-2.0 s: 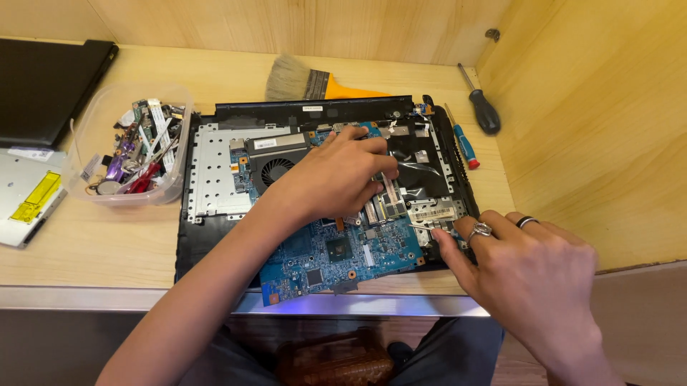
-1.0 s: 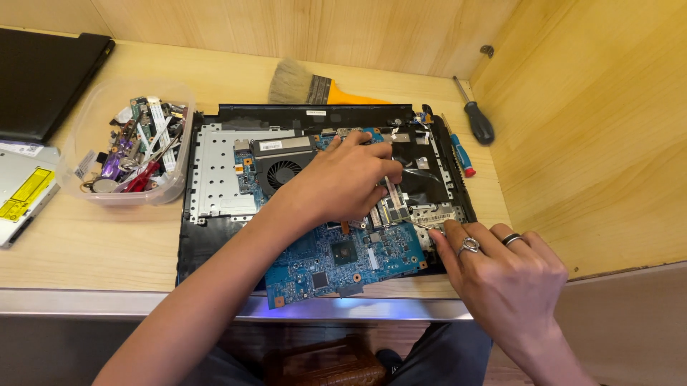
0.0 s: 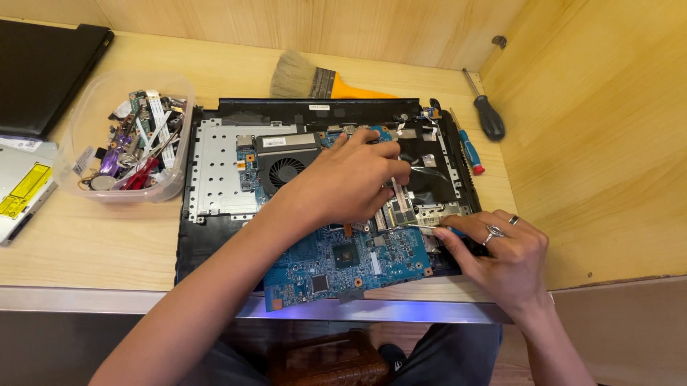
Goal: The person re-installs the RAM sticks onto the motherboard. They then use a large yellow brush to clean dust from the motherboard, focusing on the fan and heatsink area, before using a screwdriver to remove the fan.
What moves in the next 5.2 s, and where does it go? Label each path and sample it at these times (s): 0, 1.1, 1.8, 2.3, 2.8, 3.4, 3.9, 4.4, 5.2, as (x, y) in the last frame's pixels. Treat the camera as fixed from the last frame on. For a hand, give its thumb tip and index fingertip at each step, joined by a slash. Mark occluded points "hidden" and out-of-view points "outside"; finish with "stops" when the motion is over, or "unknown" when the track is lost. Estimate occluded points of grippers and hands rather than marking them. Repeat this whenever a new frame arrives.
small blue-handled screwdriver: (445, 231) (490, 233) (450, 144) (442, 147) (436, 143) (458, 129) (452, 136) (455, 135) (463, 129)
blue motherboard with fan: (333, 219) (337, 216) (336, 214) (334, 211) (335, 211) (346, 206) stops
left hand: (386, 192)/(395, 187) (390, 185)/(406, 183) (377, 174)/(382, 171) (378, 171)/(385, 170) (378, 166)/(390, 162) (321, 80)/(339, 74) (113, 72)/(128, 66) (123, 103)/(120, 109) (136, 106)/(133, 116)
right hand: (437, 227)/(443, 225) (482, 222)/(498, 228) (429, 147)/(445, 152) (425, 150)/(440, 153) (415, 159)/(431, 151) (446, 132)/(456, 126) (451, 135)/(460, 124) (452, 134)/(460, 123) (460, 131)/(472, 118)

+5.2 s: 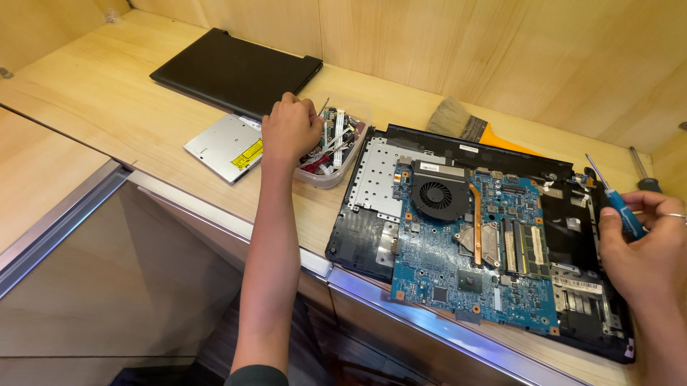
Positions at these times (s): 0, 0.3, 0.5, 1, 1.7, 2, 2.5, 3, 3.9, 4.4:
small blue-handled screwdriver: (619, 205) (622, 204) (619, 203) (619, 204) (614, 197) (626, 200) (648, 206) (633, 223) (624, 232) (624, 232)
large yellow-handled brush: (478, 130) (478, 130) (478, 130) (478, 130) (478, 130) (478, 130) (478, 130) (478, 130) (471, 135) (501, 106)
blue motherboard with fan: (472, 241) (472, 241) (472, 241) (472, 241) (472, 241) (472, 241) (472, 241) (462, 238) (452, 239) (456, 249)
thin metal rod: (323, 107) (311, 93) (303, 82) (304, 97) hidden hidden hidden hidden hidden hidden
left hand: (317, 119)/(312, 125) (303, 106)/(301, 108) (299, 98)/(297, 101) (303, 107)/(298, 112) (325, 129)/(310, 132) (327, 120)/(317, 112) (440, 227)/(452, 167) (424, 220)/(437, 163) (427, 191)/(427, 163) (418, 177)/(419, 160)
right hand: (609, 209)/(628, 199) (612, 207)/(631, 196) (611, 207)/(630, 197) (615, 208)/(627, 198) (615, 205)/(623, 196) (624, 208)/(623, 197) (652, 222)/(657, 200) (625, 236)/(634, 219) (497, 146)/(506, 140) (522, 123)/(544, 107)

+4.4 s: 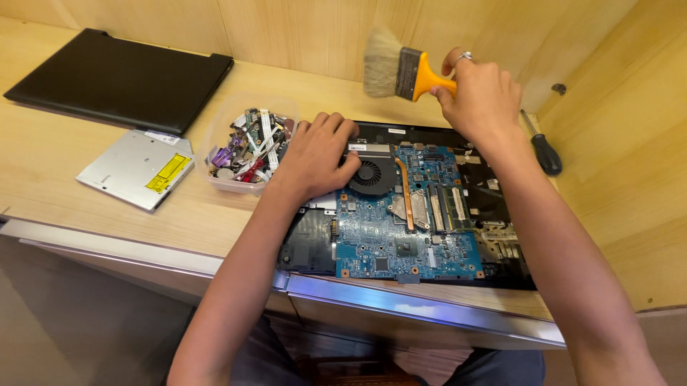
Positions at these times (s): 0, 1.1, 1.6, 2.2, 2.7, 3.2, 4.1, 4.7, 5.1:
large yellow-handled brush: (416, 75) (478, 152) (463, 130) (481, 160) (500, 164) (518, 144) (509, 170) (480, 140) (451, 211)
left hand: (355, 154)/(352, 138) (368, 154)/(365, 140) (370, 155)/(364, 143) (371, 157)/(363, 146) (367, 156)/(359, 146) (366, 154)/(360, 144) (366, 155)/(359, 145) (367, 158)/(358, 146) (365, 160)/(355, 149)
right hand: (435, 90)/(451, 73) (549, 103)/(546, 105) (526, 113)/(537, 117) (548, 124)/(555, 125) (561, 109)/(563, 117) (587, 109)/(585, 118) (613, 111)/(584, 145) (589, 78)/(544, 122) (547, 145)/(512, 193)

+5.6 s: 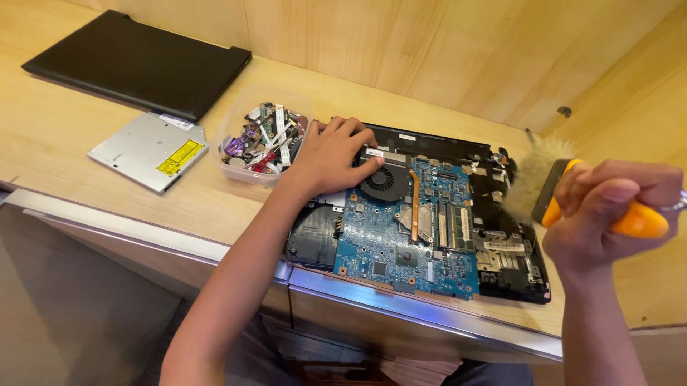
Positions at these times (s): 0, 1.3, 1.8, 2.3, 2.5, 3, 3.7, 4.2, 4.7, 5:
small blue-handled screwdriver: (568, 186) (568, 186) (569, 184) (510, 169) (469, 166) (437, 169) (426, 163) hidden hidden hidden
large yellow-handled brush: (569, 193) (433, 122) stops
left hand: (383, 160)/(373, 150) (382, 167)/(376, 155) (382, 165)/(380, 152) (392, 194)/(403, 149) (390, 203)/(411, 192) (388, 206)/(408, 207) (390, 208)/(407, 207) (389, 213)/(408, 209) (389, 210)/(405, 207) (392, 211)/(411, 203)
right hand: (625, 183)/(606, 186) (517, 140)/(532, 127) (537, 198)/(547, 192) (473, 189)/(471, 182) (453, 185)/(445, 172) (445, 183)/(438, 174) (423, 176)/(466, 179) (409, 194)/(435, 194) (408, 189)/(443, 179) (437, 174)/(418, 191)

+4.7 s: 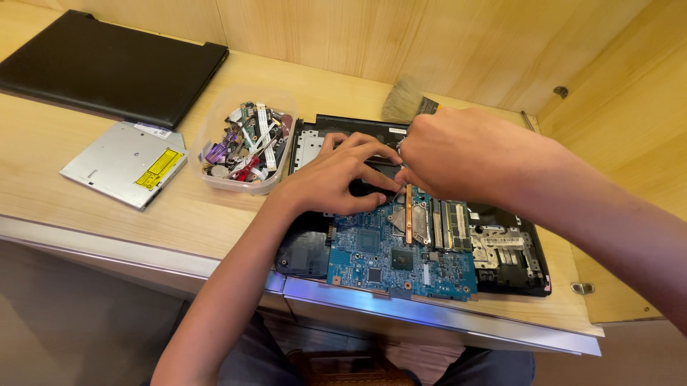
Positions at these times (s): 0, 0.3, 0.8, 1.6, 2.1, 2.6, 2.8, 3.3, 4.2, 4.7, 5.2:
small blue-handled screwdriver: hidden hidden hidden hidden hidden hidden hidden hidden (430, 154) (427, 158) (477, 144)
left hand: (382, 201)/(399, 197) (385, 201)/(404, 192) (384, 199)/(396, 189) (386, 196)/(399, 189) (383, 194)/(396, 189) (388, 198)/(394, 194) (387, 195)/(394, 193) (390, 193)/(399, 192) (389, 170)/(387, 167) (382, 164)/(378, 166) (327, 110)/(328, 116)
right hand: (400, 179)/(437, 165) (430, 161)/(411, 180) (414, 169)/(418, 180) (406, 173)/(436, 170) (398, 180)/(415, 165) (407, 178)/(411, 173) (404, 187)/(417, 165) (446, 160)/(435, 168) (443, 161)/(442, 136) (437, 163)/(439, 144) (469, 145)/(482, 136)

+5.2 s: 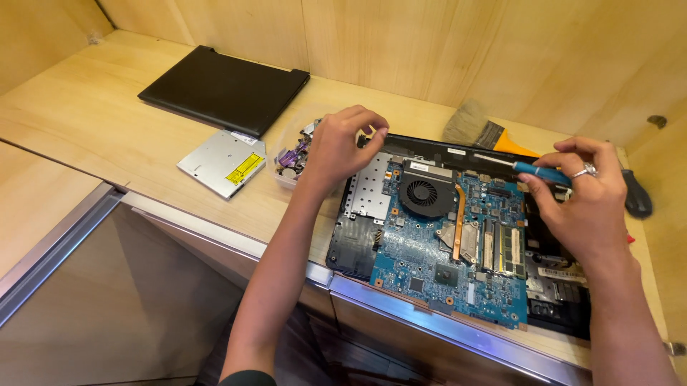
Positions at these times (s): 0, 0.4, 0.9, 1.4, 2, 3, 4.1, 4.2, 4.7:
small blue-handled screwdriver: (531, 169) (522, 174) (530, 173) (526, 180) (518, 171) (510, 168) (473, 168) (472, 171) hidden
left hand: (383, 130)/(383, 135) (384, 107)/(390, 104) (373, 103)/(380, 103) (456, 188)/(466, 172) (448, 198)/(461, 178) (447, 196)/(462, 186) (446, 197)/(456, 185) stops
right hand: (525, 171)/(540, 163) (521, 178)/(534, 168) (530, 178)/(542, 168) (523, 184)/(529, 176) (496, 173)/(517, 176) (487, 172)/(510, 175) (473, 173)/(479, 167) (473, 174)/(477, 168) (465, 171)/(497, 172)

